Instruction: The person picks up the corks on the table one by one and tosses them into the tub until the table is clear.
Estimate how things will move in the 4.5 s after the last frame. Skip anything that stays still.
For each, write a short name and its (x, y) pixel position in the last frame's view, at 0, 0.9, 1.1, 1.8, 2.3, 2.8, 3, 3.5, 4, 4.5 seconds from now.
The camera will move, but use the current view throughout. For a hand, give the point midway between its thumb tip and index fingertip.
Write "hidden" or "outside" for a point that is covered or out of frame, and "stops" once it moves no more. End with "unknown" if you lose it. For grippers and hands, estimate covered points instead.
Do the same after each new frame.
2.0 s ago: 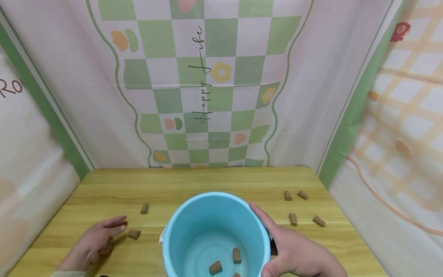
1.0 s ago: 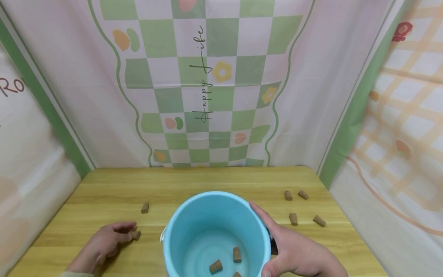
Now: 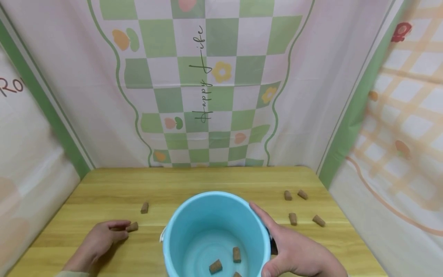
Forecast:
brown cork: (132, 227) (136, 227) (135, 225) (131, 219) (134, 210) (142, 204) (145, 203) (154, 205) (160, 208) (166, 214)
left hand: (139, 228) (143, 227) (144, 224) (140, 218) (142, 210) (148, 204) (150, 203) (159, 205) (165, 209) (171, 215)

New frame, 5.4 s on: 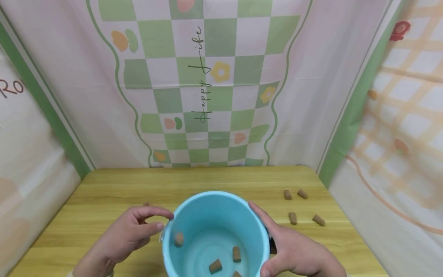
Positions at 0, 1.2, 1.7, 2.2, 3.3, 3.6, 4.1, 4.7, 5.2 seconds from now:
brown cork: (179, 239) (202, 243) stops
left hand: (177, 221) (162, 207) (152, 198) (147, 192) (150, 202) (153, 202) (157, 205) (160, 207) (161, 208)

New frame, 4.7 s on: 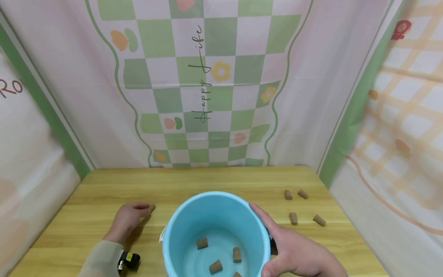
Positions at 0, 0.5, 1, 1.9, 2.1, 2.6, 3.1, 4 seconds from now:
brown cork: (151, 209) (151, 210) (149, 211) (153, 204) (157, 199) (160, 191) (163, 192) (168, 199)
left hand: (160, 207) (161, 209) (160, 208) (161, 201) (163, 196) (167, 190) (170, 191) (174, 198)

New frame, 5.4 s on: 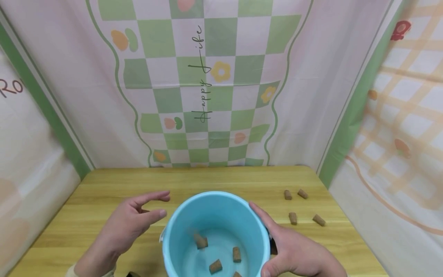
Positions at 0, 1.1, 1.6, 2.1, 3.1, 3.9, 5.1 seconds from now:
brown cork: (197, 238) (203, 250) stops
left hand: (178, 202) (174, 199) (170, 192) (173, 212) (188, 229) stops
right hand: (263, 231) (264, 231) (263, 232) (264, 231) (262, 231) (263, 231) (325, 187)

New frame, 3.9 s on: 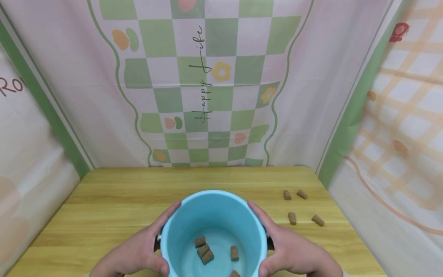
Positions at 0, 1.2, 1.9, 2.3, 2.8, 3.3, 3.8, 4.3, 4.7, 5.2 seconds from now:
right hand: (262, 230) (324, 187) (337, 196) (336, 206) (332, 212) (326, 215) stops

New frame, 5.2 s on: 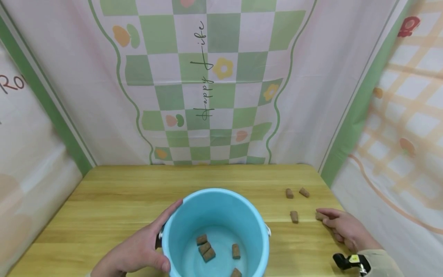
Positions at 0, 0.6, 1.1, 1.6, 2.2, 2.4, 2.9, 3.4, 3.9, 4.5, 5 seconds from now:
brown cork: (321, 216) (321, 215) (322, 215) (326, 212) (318, 202) (311, 195) (293, 190) (275, 197) (260, 205) (253, 207) (240, 221)
right hand: (329, 216) (328, 215) (330, 213) (335, 211) (328, 201) (321, 195) (303, 189) (282, 197) (268, 203) (260, 204) (257, 203)

